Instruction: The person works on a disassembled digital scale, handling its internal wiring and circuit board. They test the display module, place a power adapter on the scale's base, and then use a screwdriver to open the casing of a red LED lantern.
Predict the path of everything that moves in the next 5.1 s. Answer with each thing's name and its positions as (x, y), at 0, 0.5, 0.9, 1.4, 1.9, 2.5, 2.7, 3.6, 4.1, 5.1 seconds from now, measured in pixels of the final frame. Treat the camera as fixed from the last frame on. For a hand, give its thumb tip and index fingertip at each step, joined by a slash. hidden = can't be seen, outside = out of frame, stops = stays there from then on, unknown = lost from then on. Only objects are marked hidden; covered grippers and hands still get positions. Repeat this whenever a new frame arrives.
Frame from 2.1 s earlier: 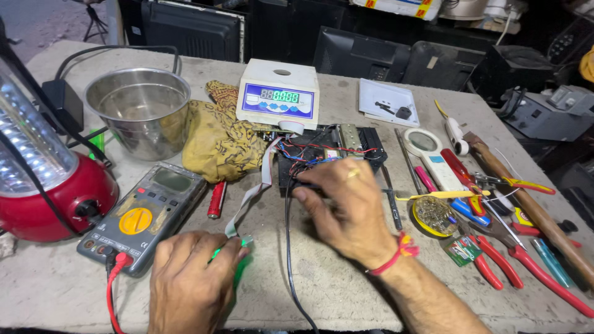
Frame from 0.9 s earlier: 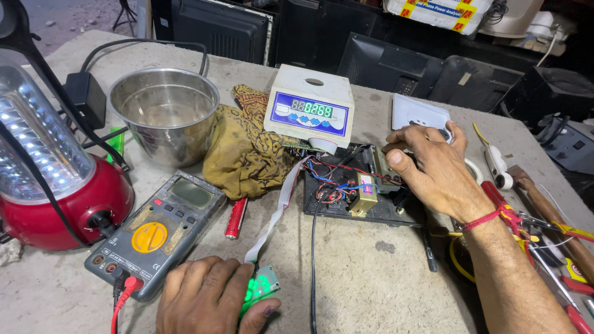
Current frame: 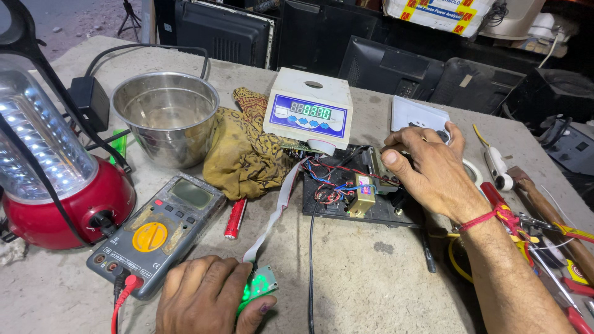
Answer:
small green LED display board: (252, 288) (252, 288) (252, 286) (252, 286) (243, 293) (233, 299) (239, 294) (222, 266) (224, 265) (227, 264)
left hand: (271, 299)/(245, 265) (271, 298)/(245, 264) (270, 297)/(244, 263) (268, 297)/(242, 264) (248, 320)/(229, 261) (221, 301)/(216, 254) (256, 303)/(236, 273) (200, 257)/(209, 252) stops

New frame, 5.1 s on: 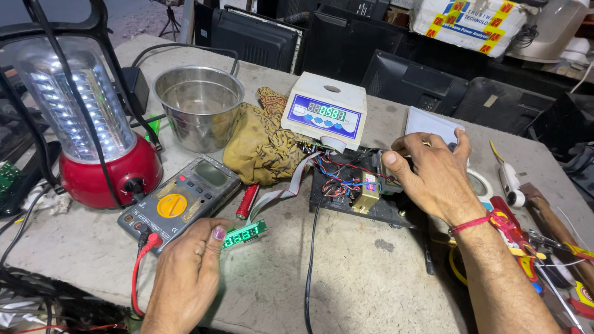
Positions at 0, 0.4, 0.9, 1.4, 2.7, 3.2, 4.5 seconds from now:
small green LED display board: (239, 237) (239, 237) (240, 237) (240, 239) (244, 263) (245, 257) (246, 257)
left hand: (218, 229)/(225, 226) (220, 230)/(227, 226) (221, 230)/(229, 227) (233, 239)/(230, 227) (255, 267)/(240, 239) (259, 261)/(245, 240) (242, 279)/(246, 231)
right hand: (389, 155)/(399, 154) (388, 156)/(399, 153) (407, 142)/(411, 135) (418, 139)/(419, 134) (409, 143)/(412, 140) (410, 144)/(412, 140) (427, 137)/(427, 131)

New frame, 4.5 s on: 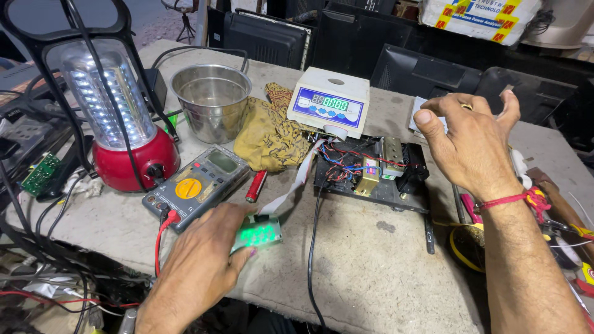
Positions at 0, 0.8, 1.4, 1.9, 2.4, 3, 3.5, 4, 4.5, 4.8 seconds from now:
small green LED display board: (254, 234) (260, 156) (236, 138) stops
white scale top cover with blue display panel: (330, 99) (330, 99) (334, 96) (330, 98) (335, 93) (348, 60) (352, 71) (344, 81) (346, 86) (356, 89)
left hand: (249, 249)/(252, 206) (243, 143)/(259, 128) (307, 85)/(286, 87) (299, 94)/(298, 101) (307, 71)/(308, 81) (304, 52)/(318, 42) (297, 114)/(303, 60) (312, 95)/(301, 83) (311, 96)/(306, 91) (320, 105)/(314, 89)
right hand: (421, 115)/(425, 113) (424, 111)/(427, 113) (421, 116)/(422, 121) (413, 117)/(416, 123) (409, 121)/(411, 127) (404, 108)/(396, 115) (363, 142)/(381, 107) (354, 151)/(381, 112) (353, 157)/(390, 116) (348, 157)/(390, 118)

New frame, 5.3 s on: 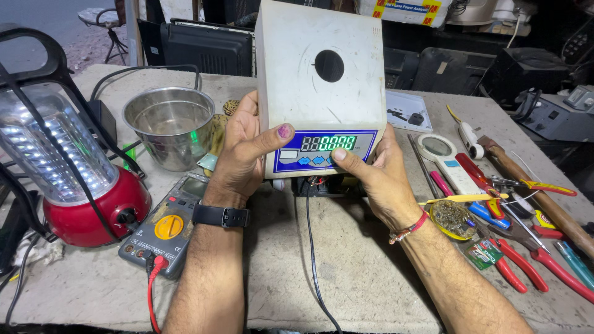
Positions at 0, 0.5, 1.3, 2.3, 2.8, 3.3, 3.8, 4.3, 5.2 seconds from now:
white scale top cover with blue display panel: (322, 89) (323, 88) (302, 87) (305, 79) stops
left hand: (288, 129)/(281, 86) (282, 133)/(297, 93) (266, 126)/(280, 98) (277, 132)/(283, 97) (277, 136)/(284, 100) (279, 133)/(288, 100) (282, 136)/(285, 93) (282, 135)/(286, 95) (276, 133)/(280, 90)
right hand: (335, 153)/(356, 117) (383, 120)/(366, 111) (356, 132)/(346, 121) (338, 135)/(332, 117) (337, 141)/(334, 121) (339, 142)/(335, 121) (339, 140)/(337, 119) (342, 136)/(340, 119) (344, 141)/(340, 123)

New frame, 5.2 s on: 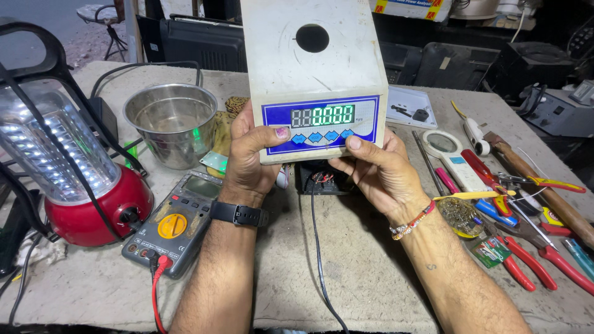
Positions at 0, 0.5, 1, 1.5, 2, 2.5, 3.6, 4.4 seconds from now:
white scale top cover with blue display panel: (316, 74) (314, 76) (329, 77) (332, 78) (326, 78) (327, 78) (321, 76) (327, 79)
left hand: (283, 132)/(286, 87) (274, 131)/(284, 89) (308, 137)/(298, 97) (299, 140)/(298, 96) (304, 124)/(301, 91) (312, 124)/(304, 92) (298, 120)/(298, 94) (305, 126)/(300, 95)
right hand: (351, 141)/(347, 122) (351, 146)/(348, 131) (369, 142)/(368, 135) (365, 148)/(363, 131) (358, 145)/(356, 127) (331, 148)/(384, 97) (368, 142)/(379, 103) (358, 146)/(374, 113)

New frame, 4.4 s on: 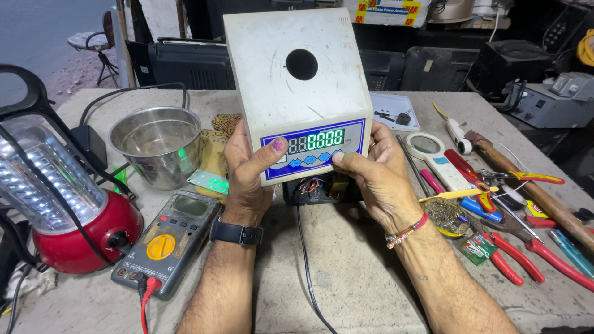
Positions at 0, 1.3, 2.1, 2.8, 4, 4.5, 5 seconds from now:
white scale top cover with blue display panel: (301, 94) (302, 93) (309, 94) (306, 95) (303, 95) (253, 94) (247, 95)
left hand: (281, 142)/(276, 111) (268, 128)/(280, 115) (280, 132)/(282, 121) (277, 131)/(283, 122) (273, 131)/(282, 115) (210, 115)/(229, 100) (212, 117)/(223, 102)
right hand: (338, 156)/(351, 121) (340, 154)/(357, 118) (320, 163)/(360, 117) (320, 162)/(358, 116) (334, 159)/(362, 116) (380, 124)/(374, 97) (346, 146)/(350, 130)

